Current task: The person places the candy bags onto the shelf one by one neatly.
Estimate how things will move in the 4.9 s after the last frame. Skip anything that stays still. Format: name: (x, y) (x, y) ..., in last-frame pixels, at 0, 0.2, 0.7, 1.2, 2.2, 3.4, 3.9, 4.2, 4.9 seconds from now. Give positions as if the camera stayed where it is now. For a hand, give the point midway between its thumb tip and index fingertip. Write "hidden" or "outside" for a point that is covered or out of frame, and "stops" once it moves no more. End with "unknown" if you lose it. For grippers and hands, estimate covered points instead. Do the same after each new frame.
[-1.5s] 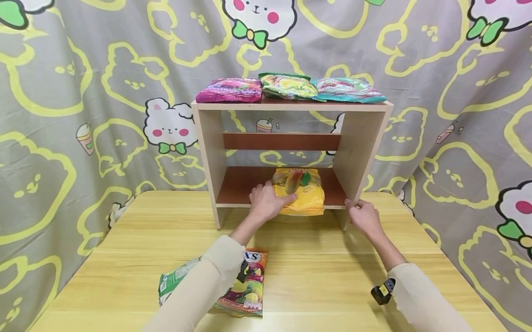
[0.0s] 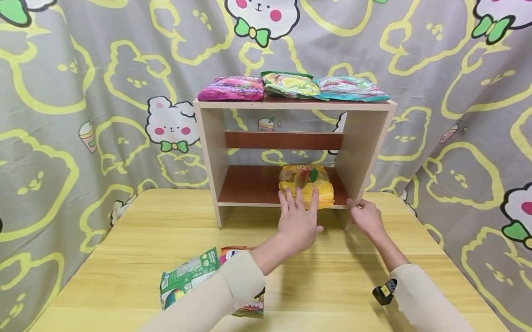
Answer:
yellow mango candy bag: (306, 185) (306, 185) (310, 180) (318, 178) (322, 176) stops
left hand: (321, 207) (323, 211) (324, 204) (330, 201) (336, 198) (309, 179) (281, 188) (259, 205) (210, 245)

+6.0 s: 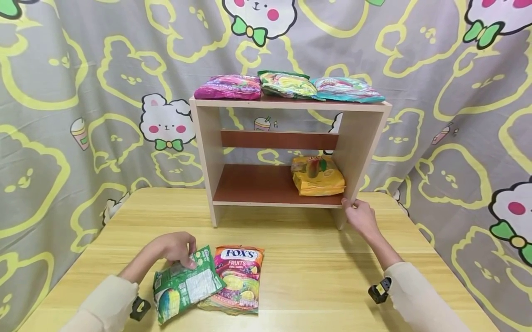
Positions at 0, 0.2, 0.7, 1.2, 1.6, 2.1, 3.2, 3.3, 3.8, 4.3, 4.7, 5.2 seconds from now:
green Fox's candy bag: (188, 283) (184, 277) (181, 259) (181, 258) (180, 258) (177, 258) (172, 243) (171, 237) (181, 227) (190, 231) (196, 239) (190, 247)
left hand: (191, 264) (189, 257) (184, 241) (182, 240) (182, 240) (180, 237) (171, 225) (170, 220) (178, 222) (186, 233) (193, 243) (195, 242)

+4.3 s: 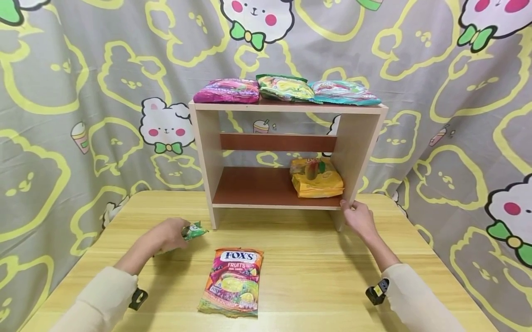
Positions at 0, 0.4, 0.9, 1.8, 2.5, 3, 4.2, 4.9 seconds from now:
green Fox's candy bag: (190, 232) (194, 241) (186, 250) (185, 249) (184, 249) (183, 248) (184, 244) (190, 233)
left hand: (186, 235) (192, 246) (195, 245) (179, 235) (178, 235) (180, 233) (185, 232) (191, 225)

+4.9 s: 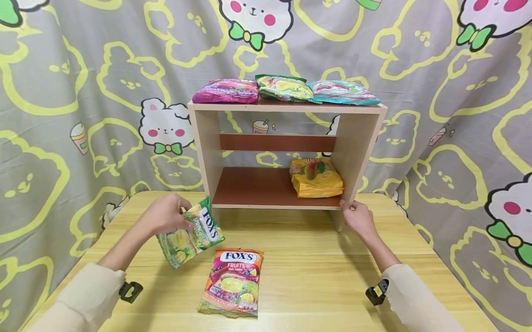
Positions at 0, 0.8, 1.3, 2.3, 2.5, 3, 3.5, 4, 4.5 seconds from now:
green Fox's candy bag: (190, 233) (238, 196) (260, 192) (268, 191) (269, 190) (269, 189) (269, 188) (271, 184) (274, 183)
left hand: (190, 226) (234, 187) (250, 182) (256, 189) (259, 189) (262, 189) (285, 203) (286, 206) (292, 204)

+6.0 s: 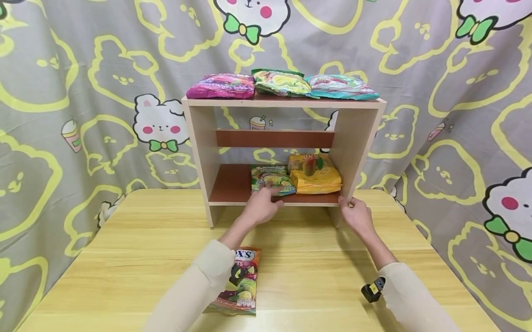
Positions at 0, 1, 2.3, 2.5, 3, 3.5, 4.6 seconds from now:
orange and pink Fox's Fruits candy bag: (238, 281) (238, 281) (235, 267) (235, 264) stops
left hand: (284, 194) (249, 236) (248, 262) (246, 261) (245, 254) (229, 242) (229, 243)

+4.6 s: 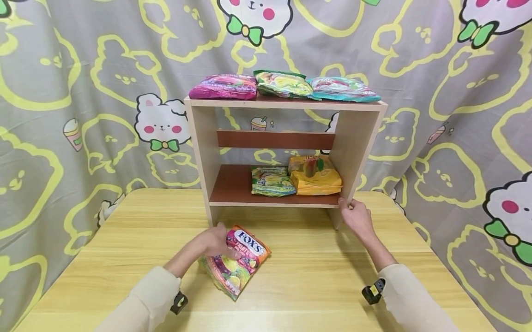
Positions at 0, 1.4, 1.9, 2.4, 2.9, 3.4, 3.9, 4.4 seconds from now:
orange and pink Fox's Fruits candy bag: (236, 262) (240, 256) (238, 248) (239, 235) (247, 203) (253, 171) (249, 174) (246, 178)
left hand: (229, 243) (241, 241) (239, 235) (239, 223) (242, 191) (242, 156) (240, 161) (234, 172)

